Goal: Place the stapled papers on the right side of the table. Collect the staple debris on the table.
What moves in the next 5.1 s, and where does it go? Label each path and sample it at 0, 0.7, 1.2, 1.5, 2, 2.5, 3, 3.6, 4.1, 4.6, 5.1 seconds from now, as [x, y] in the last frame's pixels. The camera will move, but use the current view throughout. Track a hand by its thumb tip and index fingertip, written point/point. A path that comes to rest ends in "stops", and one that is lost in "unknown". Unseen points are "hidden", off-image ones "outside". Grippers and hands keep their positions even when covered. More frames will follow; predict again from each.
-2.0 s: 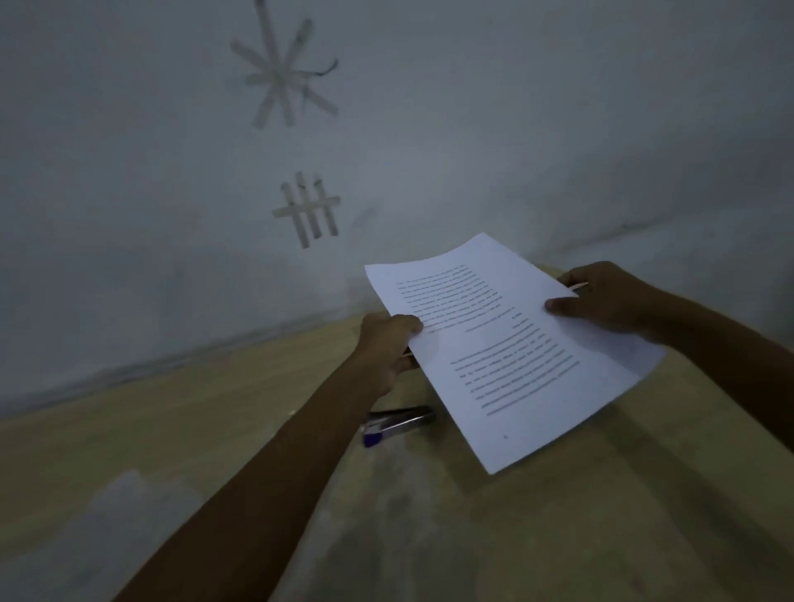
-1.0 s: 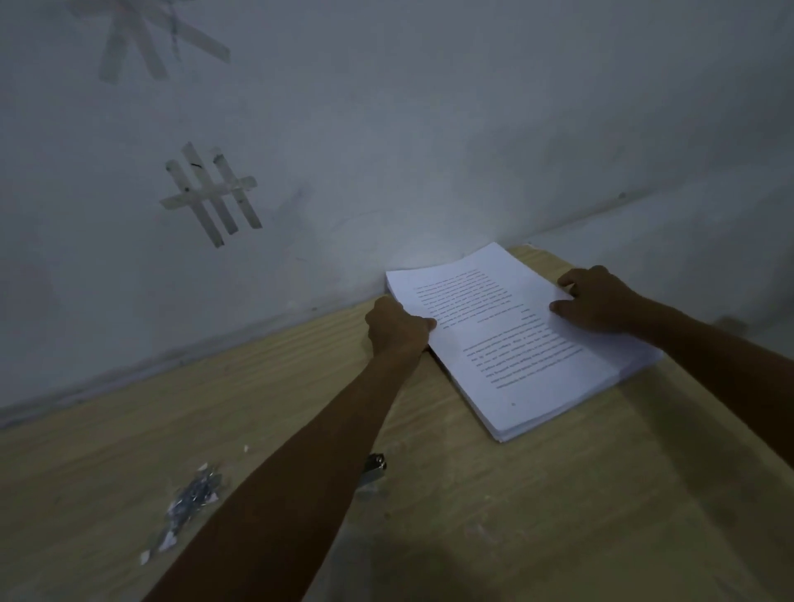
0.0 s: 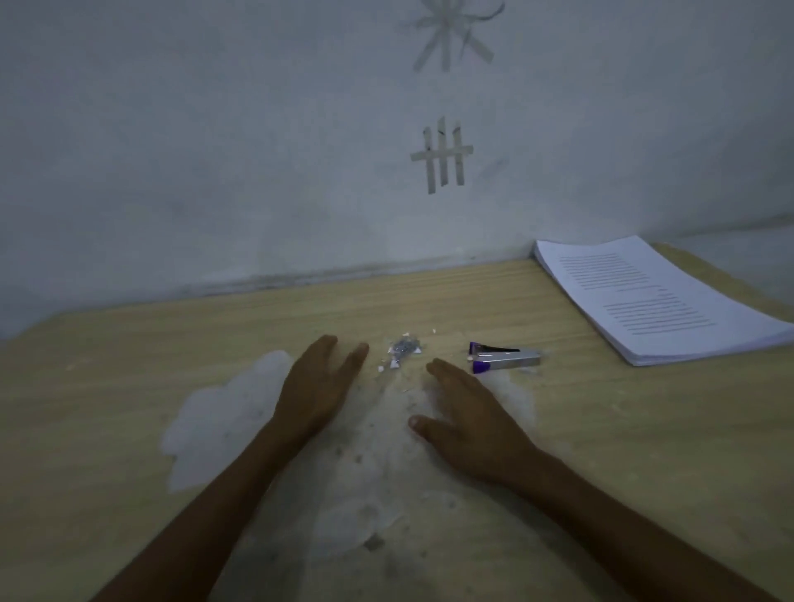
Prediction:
clump of staple debris and paper bits: [403, 349] [403, 349] [400, 352] [397, 353] [391, 356] [403, 365] [402, 370] [402, 328] [360, 328] [358, 345] [329, 354]
small silver and purple stapler: [504, 359] [520, 345] [513, 339] stops
left hand: [364, 344]/[338, 337] [406, 378]/[384, 338] [323, 329]/[333, 325] [320, 326]/[331, 327] [313, 328]/[329, 332] [312, 321]/[343, 328] [319, 319]/[352, 325] [338, 319]/[371, 323] [362, 323]/[376, 312] [358, 318]/[383, 309] [328, 328]/[358, 317]
right hand: [409, 410]/[426, 352] [440, 356]/[451, 329] [405, 332]/[420, 321] [371, 361]/[372, 337] [373, 354]/[378, 321] [381, 372]/[366, 349] [403, 364]/[393, 362] [394, 334]/[381, 334] [354, 335]/[339, 332] [367, 316]/[352, 315] [410, 369]/[428, 321]

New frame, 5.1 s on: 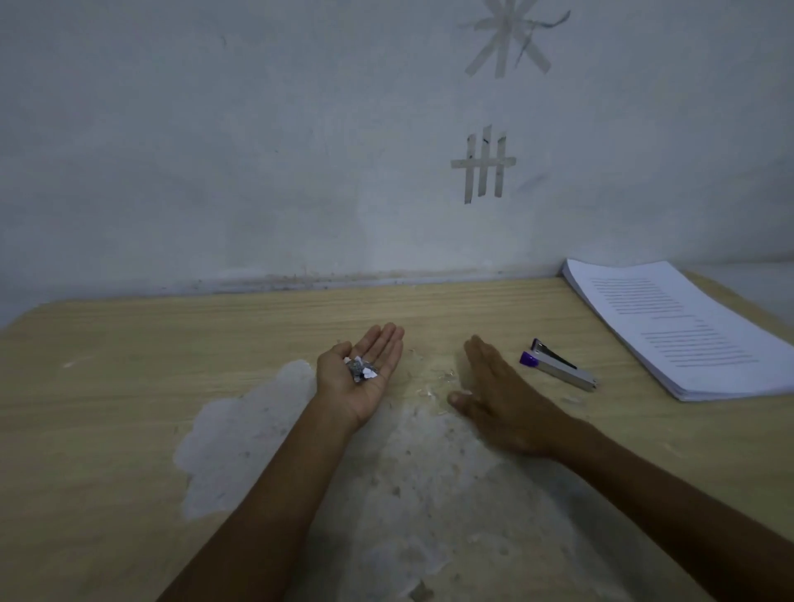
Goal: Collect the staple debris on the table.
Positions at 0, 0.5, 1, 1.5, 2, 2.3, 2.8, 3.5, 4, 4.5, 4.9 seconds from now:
clump of staple debris and paper bits: [360, 370] [343, 370] [354, 375] [364, 375] [359, 375] [362, 373] [363, 373] [387, 367] [396, 365] [399, 366] [376, 363]
left hand: [359, 340]/[393, 331] [343, 340]/[375, 329] [355, 345]/[388, 335] [364, 346]/[398, 338] [361, 345]/[394, 337] [362, 344]/[396, 334] [363, 342]/[398, 336] [386, 338]/[422, 335] [396, 336]/[423, 327] [398, 332]/[424, 324] [374, 337]/[410, 328]
right hand: [449, 392]/[465, 340] [391, 379]/[399, 344] [437, 381]/[427, 374] [445, 381]/[445, 376] [419, 391]/[404, 373] [431, 392]/[413, 387] [452, 384]/[438, 389] [412, 342]/[406, 338] [399, 342]/[388, 341] [396, 344]/[390, 339] [437, 312]/[415, 306]

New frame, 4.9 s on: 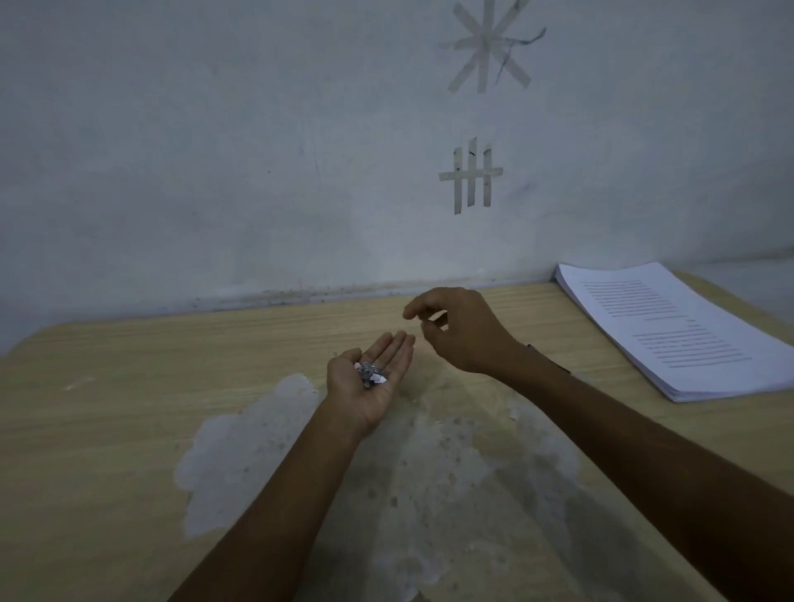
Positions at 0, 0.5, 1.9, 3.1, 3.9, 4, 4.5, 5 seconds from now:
clump of staple debris and paper bits: [371, 375] [344, 372] [344, 384] [369, 388] [402, 403] [415, 404] [478, 429] [499, 456]
left hand: [368, 349]/[404, 339] [345, 345]/[378, 333] [345, 355]/[379, 345] [362, 356]/[394, 348] [386, 365]/[424, 348] [399, 364]/[437, 347] [460, 374]/[506, 366] [488, 403]/[541, 401]
right hand: [429, 323]/[407, 317] [411, 390]/[411, 359] [441, 394]/[427, 400] [380, 344]/[376, 337] [476, 359]/[428, 350] [498, 371]/[444, 353] [571, 404]/[512, 374] [607, 435]/[543, 402]

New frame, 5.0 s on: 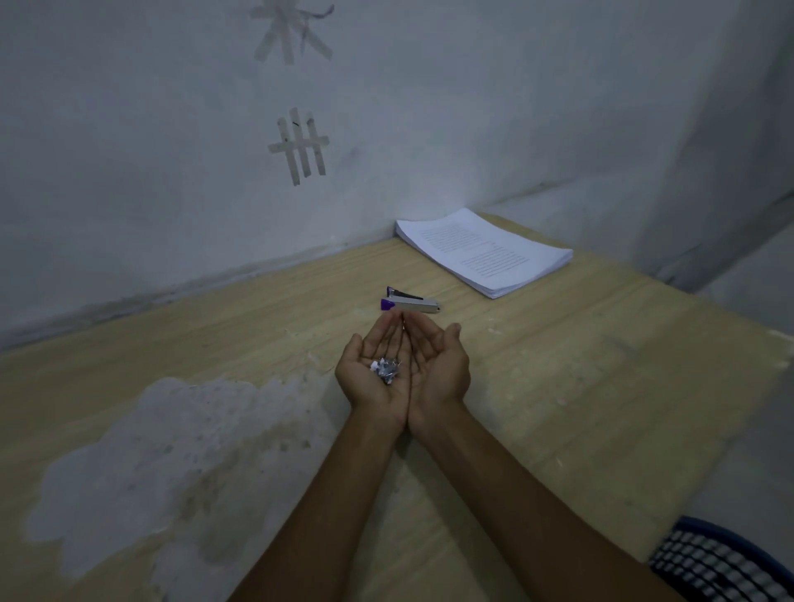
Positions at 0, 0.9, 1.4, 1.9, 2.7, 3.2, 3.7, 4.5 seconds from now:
clump of staple debris and paper bits: [383, 370] [619, 383] outside outside outside outside hidden hidden
left hand: [365, 333]/[403, 314] [598, 340]/[650, 327] [791, 392]/outside outside outside outside outside outside/[761, 595]
right hand: [452, 324]/[405, 316] [714, 349]/[653, 325] outside outside outside outside outside outside

